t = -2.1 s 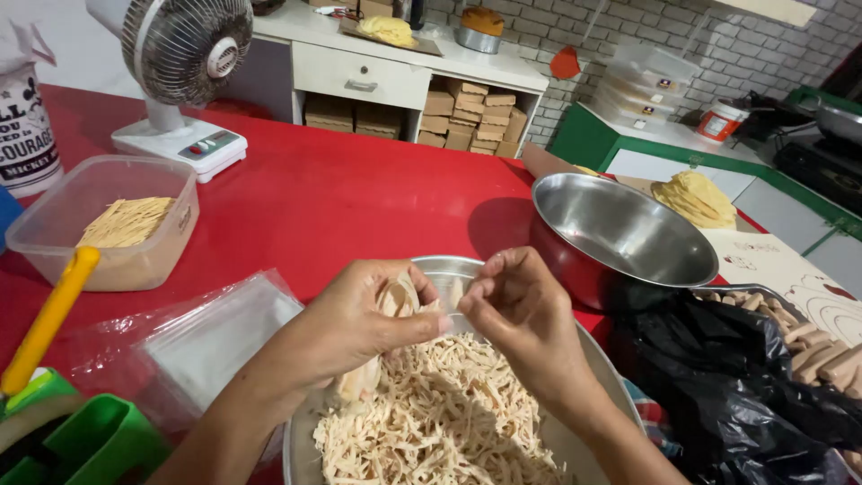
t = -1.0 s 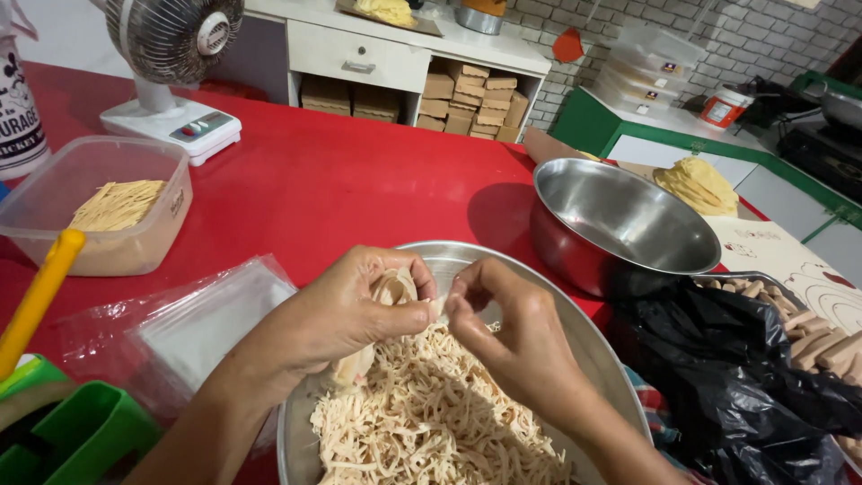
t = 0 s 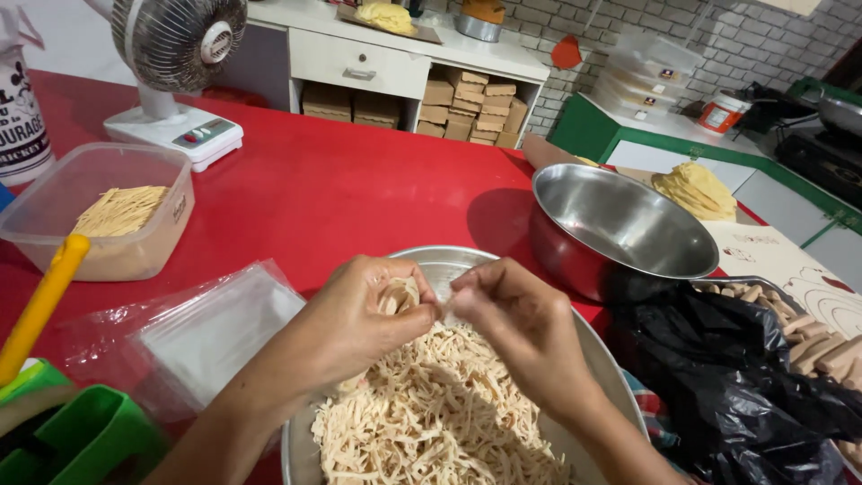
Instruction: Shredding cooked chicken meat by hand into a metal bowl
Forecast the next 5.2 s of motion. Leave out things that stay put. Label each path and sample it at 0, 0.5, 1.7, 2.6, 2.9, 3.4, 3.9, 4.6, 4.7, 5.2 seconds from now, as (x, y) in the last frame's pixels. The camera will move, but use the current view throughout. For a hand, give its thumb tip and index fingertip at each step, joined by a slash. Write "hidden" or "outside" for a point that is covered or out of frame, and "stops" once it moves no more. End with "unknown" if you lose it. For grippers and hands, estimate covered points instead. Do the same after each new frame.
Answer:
cooked chicken breast piece: (384, 317) (381, 318) (368, 328) (369, 329) (365, 328) (365, 330) (367, 331) (363, 333) stops
left hand: (436, 313)/(438, 321) (448, 303)/(435, 316) (444, 303)/(436, 297) (451, 310)/(434, 311) (443, 298)/(436, 301) (444, 294)/(436, 308) (446, 300)/(424, 312) (428, 290)/(437, 286) (432, 292)/(439, 289) (442, 290)/(432, 289)
right hand: (458, 298)/(453, 293) (435, 315)/(446, 297) (444, 302)/(468, 287) (445, 310)/(460, 286) (486, 272)/(477, 276) (476, 276)/(482, 273) (478, 278)/(478, 280) (431, 347)/(447, 374) (426, 341)/(420, 346) (462, 294)/(463, 288)

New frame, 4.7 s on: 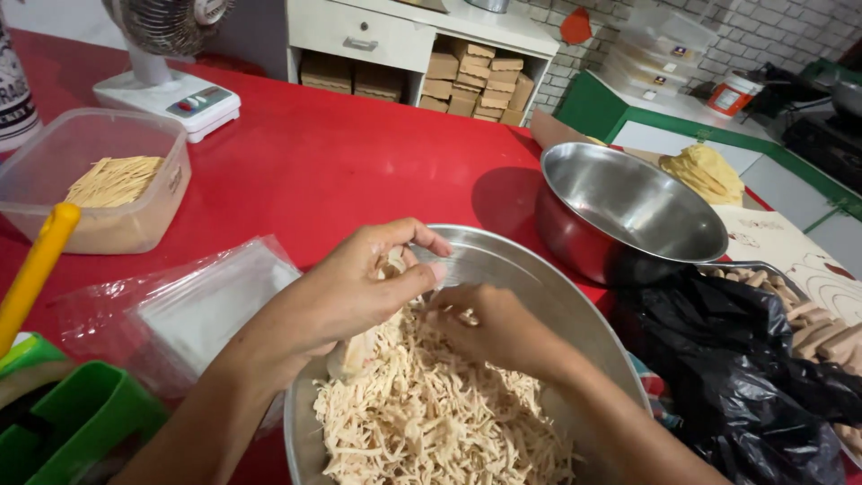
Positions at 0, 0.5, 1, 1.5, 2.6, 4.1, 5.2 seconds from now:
cooked chicken breast piece: (369, 317) (370, 316) (372, 311) (372, 310) (378, 353) (431, 291) (426, 291)
left hand: (443, 271)/(449, 268) (452, 269)/(442, 268) (455, 281)/(443, 289) (445, 283)/(436, 292) (456, 259)/(456, 196) (443, 298)/(468, 266) (443, 300)/(448, 277)
right hand: (432, 320)/(425, 326) (471, 274)/(473, 267) (450, 291)/(477, 276) (491, 255)/(497, 256) (397, 333)/(404, 289) (453, 292)/(469, 293) (469, 279)/(489, 261)

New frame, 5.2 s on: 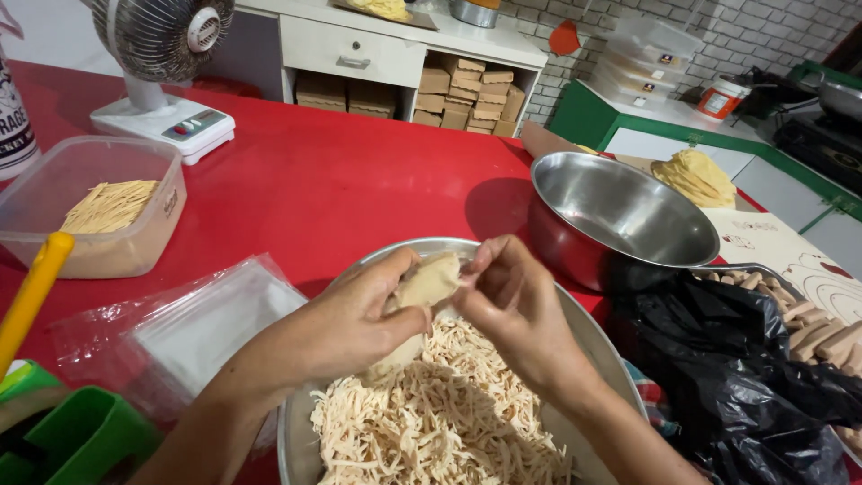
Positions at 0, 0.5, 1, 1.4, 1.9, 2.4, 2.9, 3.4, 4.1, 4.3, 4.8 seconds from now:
cooked chicken breast piece: (414, 307) (405, 317) (396, 316) (383, 306) (384, 312) (384, 312) (383, 315) (385, 315) (387, 320) stops
left hand: (430, 315)/(436, 292) (443, 307)/(451, 281) (414, 307)/(431, 291) (451, 294)/(437, 278) (451, 303)/(445, 296) (450, 303)/(436, 304) (444, 310)/(433, 301) (445, 308)/(428, 304) (444, 310)/(410, 314) (455, 315)/(425, 320) (452, 305)/(427, 312)
right hand: (456, 294)/(474, 275) (435, 306)/(457, 286) (471, 279)/(483, 271) (471, 279)/(476, 264) (437, 311)/(459, 289) (438, 301)/(446, 279) (464, 283)/(482, 267) (441, 314)/(459, 289) (448, 312)/(459, 293) (444, 311)/(459, 300) (472, 281)/(487, 267)

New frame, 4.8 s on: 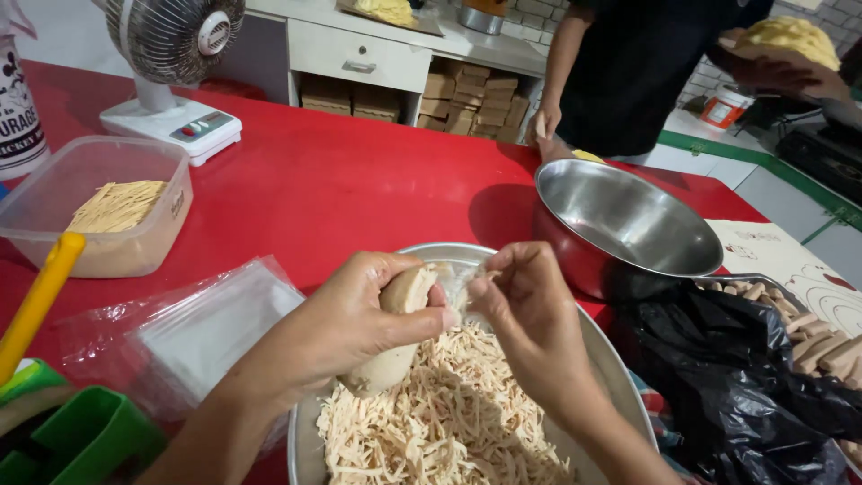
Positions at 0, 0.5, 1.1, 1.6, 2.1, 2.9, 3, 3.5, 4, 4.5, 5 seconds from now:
cooked chicken breast piece: (392, 327) (393, 329) (391, 330) (391, 329) (404, 338) (427, 317) (424, 320) (417, 326) (393, 317) stops
left hand: (457, 310)/(433, 317) (457, 315)/(440, 315) (444, 313)/(426, 323) (447, 299)/(428, 317) (465, 294)/(411, 302) (448, 323)/(456, 307) (442, 325)/(436, 317) (449, 330)/(459, 310) (412, 303)/(428, 264) (450, 300)/(452, 284) (442, 295)/(430, 300)
right hand: (478, 286)/(493, 273) (455, 314)/(472, 295) (496, 281)/(496, 276) (489, 283)/(484, 281) (411, 357)/(421, 326) (447, 315)/(463, 299) (441, 315)/(456, 304) (438, 316)/(457, 323) (471, 270)/(484, 279) (452, 307)/(464, 293) (444, 310)/(447, 309)

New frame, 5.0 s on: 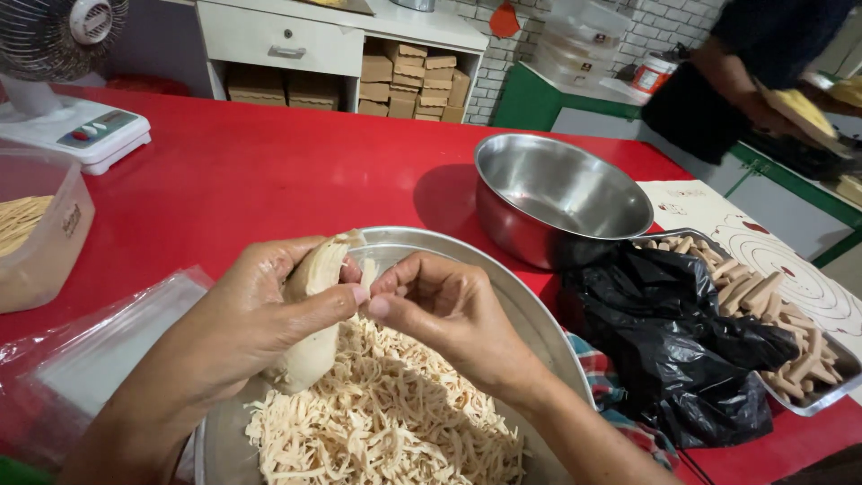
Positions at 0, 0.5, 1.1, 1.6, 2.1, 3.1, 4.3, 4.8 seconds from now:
cooked chicken breast piece: (314, 313) (311, 320) (313, 313) (319, 319) (321, 322) (313, 324) (330, 327) (316, 320)
left hand: (369, 289)/(358, 295) (376, 299)/(365, 298) (376, 300)/(357, 301) (380, 302)/(371, 302) (380, 318)/(366, 317) (364, 310)/(356, 308) (390, 319)/(379, 319) (372, 289)/(361, 301)
right hand: (370, 304)/(375, 303) (377, 300)/(384, 311) (366, 310)/(393, 282) (399, 277)/(406, 262) (375, 306)/(401, 289) (407, 281)/(422, 257) (376, 316)/(396, 287) (427, 264)/(408, 266)

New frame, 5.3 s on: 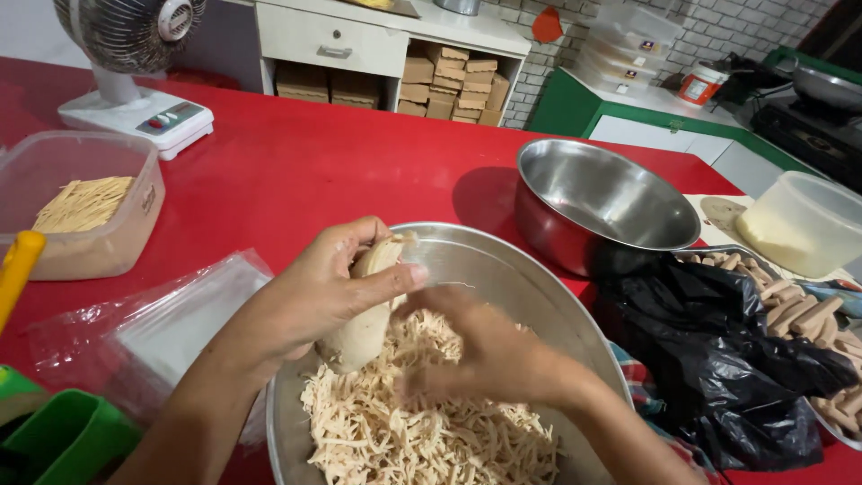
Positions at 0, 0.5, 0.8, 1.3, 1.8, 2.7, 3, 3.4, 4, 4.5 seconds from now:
cooked chicken breast piece: (365, 303) (368, 300) (362, 287) (376, 302) (410, 297) (409, 315) (381, 304) (366, 301) (363, 299) (364, 307)
left hand: (425, 271)/(392, 270) (425, 256)/(404, 256) (411, 236)/(397, 242) (424, 247)/(404, 267) (430, 305)/(447, 266) (426, 315)/(446, 293) (412, 297)/(427, 252) (428, 278)/(423, 273) (427, 285)/(424, 268) (423, 298)/(414, 287)
right hand: (401, 392)/(395, 324) (470, 294)/(486, 313) (432, 335)/(433, 308) (377, 338)/(400, 320) (425, 292)/(431, 273) (451, 285)/(460, 272) (482, 254)/(493, 244) (436, 290)/(439, 278) (439, 291)/(442, 282) (453, 266)/(452, 270)

